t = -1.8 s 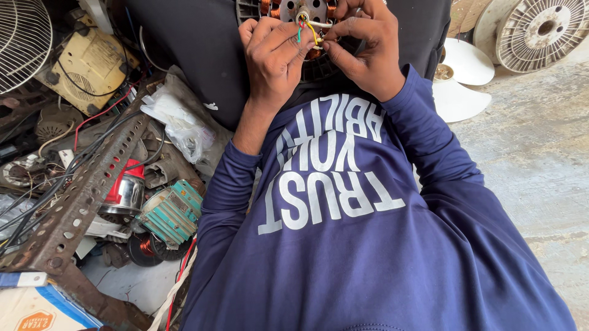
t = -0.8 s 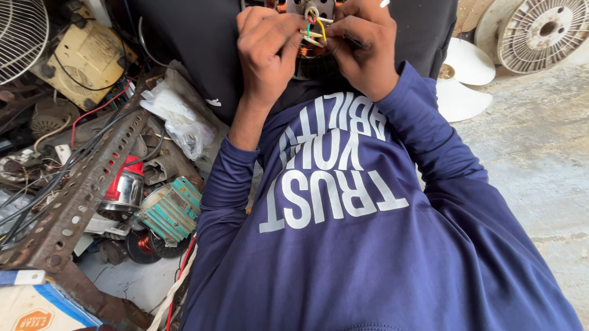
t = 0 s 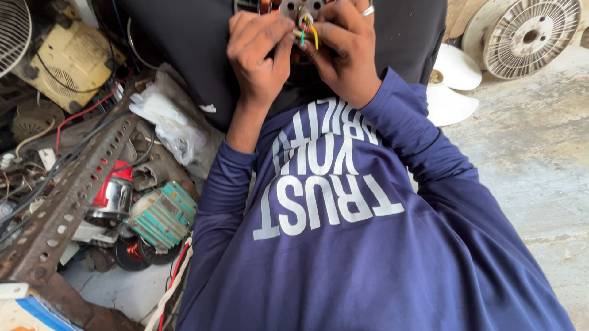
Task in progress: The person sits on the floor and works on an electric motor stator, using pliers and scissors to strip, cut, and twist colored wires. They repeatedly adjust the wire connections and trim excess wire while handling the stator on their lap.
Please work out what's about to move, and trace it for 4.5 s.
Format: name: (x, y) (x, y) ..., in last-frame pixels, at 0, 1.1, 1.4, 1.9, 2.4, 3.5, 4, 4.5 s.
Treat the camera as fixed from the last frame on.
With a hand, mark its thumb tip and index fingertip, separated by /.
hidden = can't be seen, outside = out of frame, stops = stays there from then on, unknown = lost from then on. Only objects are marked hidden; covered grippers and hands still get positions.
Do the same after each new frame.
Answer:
copper-wound motor stator on black reel: (303, 13) (295, 14) (294, 5) (293, 16) (291, 24) (287, 31) (279, 41) (279, 38)
left hand: (290, 29)/(287, 20) (281, 34)/(283, 28) (287, 30)/(288, 30) (285, 47)/(280, 31) (291, 42)/(288, 35) (294, 43)/(293, 39) (294, 39)/(290, 31) (296, 29)/(290, 22)
right hand: (303, 42)/(308, 29) (302, 50)/(305, 34) (296, 39)/(298, 27) (324, 34)/(327, 19) (310, 41)/(313, 32) (304, 49)/(309, 39) (302, 33)/(303, 31) (308, 30)/(313, 25)

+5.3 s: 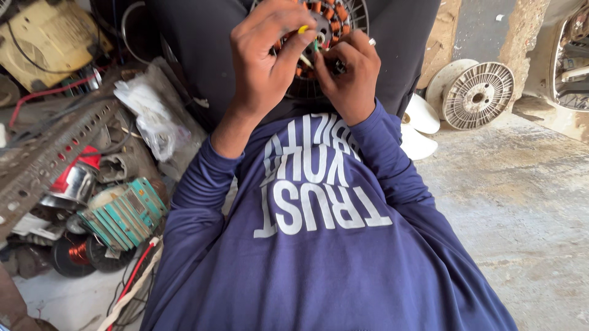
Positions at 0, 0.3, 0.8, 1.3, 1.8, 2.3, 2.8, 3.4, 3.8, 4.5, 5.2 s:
copper-wound motor stator on black reel: (311, 33) (314, 27) (324, 32) (320, 23) (323, 27) (323, 26) (332, 32) (330, 34) (331, 28) (335, 27) (326, 27)
orange-handled scissors: hidden hidden hidden hidden (377, 62) (378, 56) (381, 54) (383, 55) (420, 38) (375, 47) (390, 79)
left hand: (314, 27)/(311, 21) (308, 36)/(309, 24) (329, 41)/(337, 43) (337, 23)/(343, 25) (361, 32)/(355, 30) (367, 29)/(358, 34) (358, 34)/(358, 45) (353, 38)/(355, 52) (307, 43)/(308, 28) (348, 40)/(346, 28) (349, 34)/(351, 12)

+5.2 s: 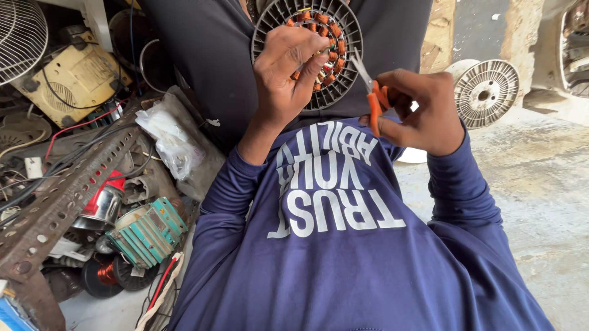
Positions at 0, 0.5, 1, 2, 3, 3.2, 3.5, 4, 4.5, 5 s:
copper-wound motor stator on black reel: (307, 51) (306, 52) (309, 49) (314, 50) (314, 49) (314, 49) (317, 45) (312, 37) (307, 35) (309, 48)
orange-handled scissors: (372, 90) (363, 75) (361, 76) (374, 67) (357, 59) (359, 56) (355, 55) (353, 55) (357, 53) (348, 58)
left hand: (327, 54)/(325, 36) (337, 55)/(317, 8) (338, 53)/(330, 28) (337, 52)/(327, 4) (66, 19)/(10, 13) (259, 63)/(244, 47) (337, 54)/(328, 41) (286, 17)/(260, 1) (284, 36)/(282, 23) (307, 52)/(306, 46)
right hand: (371, 111)/(378, 85) (366, 102)/(368, 70) (367, 100)/(374, 75) (378, 85)/(385, 63) (358, 75)/(374, 64) (359, 66)/(372, 53) (359, 70)/(368, 63) (354, 74)/(363, 68) (362, 66)/(368, 43) (346, 60)/(350, 46)

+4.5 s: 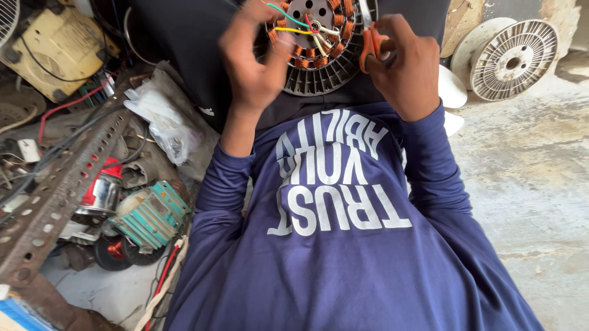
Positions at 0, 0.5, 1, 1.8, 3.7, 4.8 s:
copper-wound motor stator on black reel: (309, 20) (313, 31) (315, 37) (312, 38) (325, 57) (325, 57)
orange-handled scissors: (370, 33) (360, 43) (364, 68) stops
left hand: (280, 31)/(276, 15) (309, 40)/(308, 33) (305, 40)/(304, 22) (311, 37)/(324, 25) outside outside
right hand: (374, 56)/(383, 30) (356, 52)/(361, 36) (322, 58)/(328, 49) (374, 32)/(375, 31) outside outside

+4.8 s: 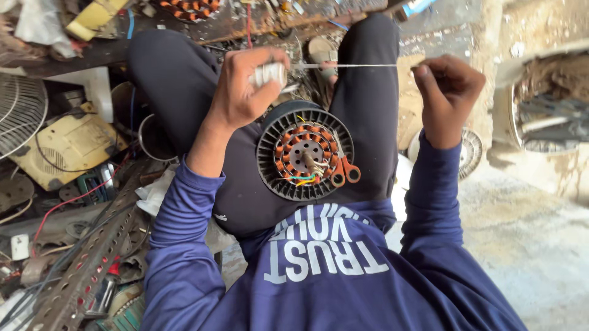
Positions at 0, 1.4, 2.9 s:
orange-handled scissors: (342, 162) (368, 68) (343, 58)
spool of white thread: (268, 75) (271, 52) hidden
left hand: (285, 80)/(285, 68) (284, 37)/(283, 41) outside
right hand: (420, 68)/(421, 71) (354, 83)/(367, 75) (371, 59)/(341, 67)

